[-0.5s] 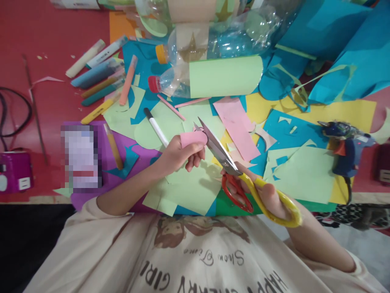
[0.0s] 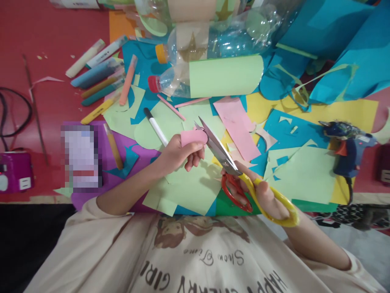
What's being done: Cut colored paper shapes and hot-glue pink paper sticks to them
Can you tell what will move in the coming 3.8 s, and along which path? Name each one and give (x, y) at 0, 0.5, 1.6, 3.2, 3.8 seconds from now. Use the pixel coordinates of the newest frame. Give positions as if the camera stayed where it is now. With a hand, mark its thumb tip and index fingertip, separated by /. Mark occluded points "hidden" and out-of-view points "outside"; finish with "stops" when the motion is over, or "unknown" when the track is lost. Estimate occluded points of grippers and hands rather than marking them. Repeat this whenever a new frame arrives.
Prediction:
scissors with red and yellow handles: hidden (238, 170) (240, 171) (264, 162) (264, 160)
rounded pink paper cutout: (194, 138) (194, 135) (195, 129) (170, 110) (170, 110)
left hand: (203, 144)/(201, 158) (202, 143)/(199, 158) (200, 140)/(198, 154) (199, 140)/(196, 127) (196, 139)/(195, 137)

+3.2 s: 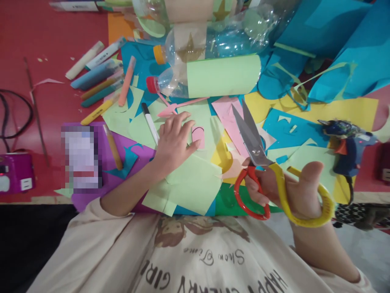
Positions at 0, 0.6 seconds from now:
left hand: (198, 140)/(195, 127) (195, 139)/(194, 137)
right hand: (319, 163)/(252, 185) (298, 154)/(264, 191)

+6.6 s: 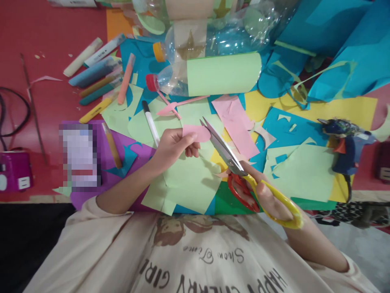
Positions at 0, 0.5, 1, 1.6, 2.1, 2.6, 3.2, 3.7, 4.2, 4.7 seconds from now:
scissors with red and yellow handles: hidden hidden hidden (262, 136) (262, 127) stops
rounded pink paper cutout: (168, 109) (168, 109) (168, 109) (168, 109) (168, 109) (173, 104) (190, 115) (206, 114) (207, 116) (208, 121)
rounded pink paper cutout: (196, 133) (195, 132) (193, 131) (194, 131) (200, 139) (216, 127) (220, 125) (215, 130) (209, 137) (211, 141)
left hand: (199, 134)/(197, 149) (197, 131)/(197, 145) (195, 127)/(194, 142) (202, 134)/(195, 143) (206, 142)/(200, 149) (182, 120)/(182, 122) (184, 119)/(193, 113) (206, 126)/(209, 112) (208, 132)/(208, 114) (210, 135)/(212, 123)

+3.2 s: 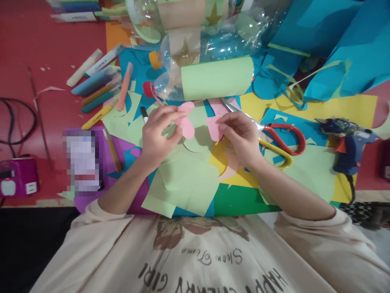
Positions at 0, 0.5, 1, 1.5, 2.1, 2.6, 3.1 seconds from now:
rounded pink paper cutout: (186, 120) (202, 118) (202, 120) (204, 124) stops
rounded pink paper cutout: (215, 128) (211, 133) (205, 140) (207, 144) stops
left hand: (180, 123)/(188, 117) (202, 130)/(204, 116) (204, 136)/(203, 118) (206, 138)/(208, 126) (206, 139)/(209, 124) (205, 139)/(211, 125) (205, 140)/(212, 125)
right hand: (218, 125)/(220, 125) (212, 131)/(213, 131) (208, 137)/(206, 138) (209, 138)/(207, 130) (207, 138)/(209, 129) stops

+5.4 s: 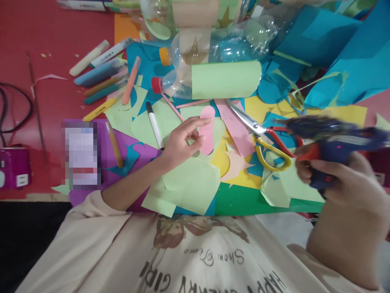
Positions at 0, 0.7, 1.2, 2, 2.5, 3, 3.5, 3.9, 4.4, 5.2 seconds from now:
blue hot glue gun: (335, 146) (255, 145) (249, 145) (247, 145) (250, 145) (255, 145) (262, 144) (349, 142) (338, 140) (338, 140)
rounded pink paper cutout: (207, 129) (208, 129) (208, 129) (208, 129) (209, 129) (209, 130) (209, 131) (208, 129) (207, 128) (192, 110)
left hand: (203, 137)/(212, 124) (203, 140)/(215, 123) (202, 141)/(216, 122) (203, 141)/(216, 122) (204, 141)/(217, 122) (206, 141)/(217, 121) (205, 143)/(217, 123) (204, 141)/(216, 121) (208, 140)/(214, 117) (196, 127)/(192, 98)
right hand: (288, 161)/(293, 164) (239, 157)/(241, 159) (235, 159)/(239, 162) (233, 158)/(236, 161) (235, 159)/(241, 164) (240, 159)/(243, 162) (243, 156)/(246, 158) (340, 143)/(355, 154) (315, 132)/(307, 143) (218, 126)/(223, 128)

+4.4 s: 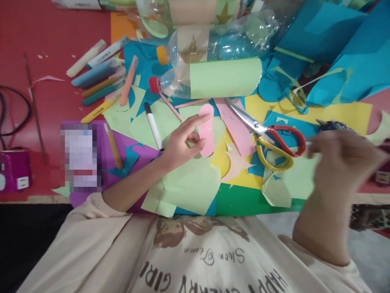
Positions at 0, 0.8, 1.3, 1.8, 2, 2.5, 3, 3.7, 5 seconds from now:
rounded pink paper cutout: (207, 128) (191, 109) (207, 119) (211, 120) (212, 121) (213, 122) (214, 122) (215, 122) (200, 134)
rounded pink paper cutout: hidden (220, 130) (212, 143) (214, 143) (215, 143) (216, 142) (216, 142) (217, 143) (214, 136)
left hand: (207, 140)/(213, 117) (195, 127)/(191, 98) (204, 138)/(215, 116) (205, 140)/(219, 118) (205, 141)/(221, 120) (204, 140)/(220, 122) (205, 140)/(221, 121) (205, 141)/(223, 122) (199, 124)/(203, 119)
right hand: (318, 131)/(310, 142) (217, 127)/(223, 128) (208, 132)/(214, 144) (209, 130)/(216, 144) (210, 130)/(217, 144) (210, 130)/(218, 143) (210, 130)/(219, 143) (211, 130)/(219, 143) (218, 137)/(221, 144)

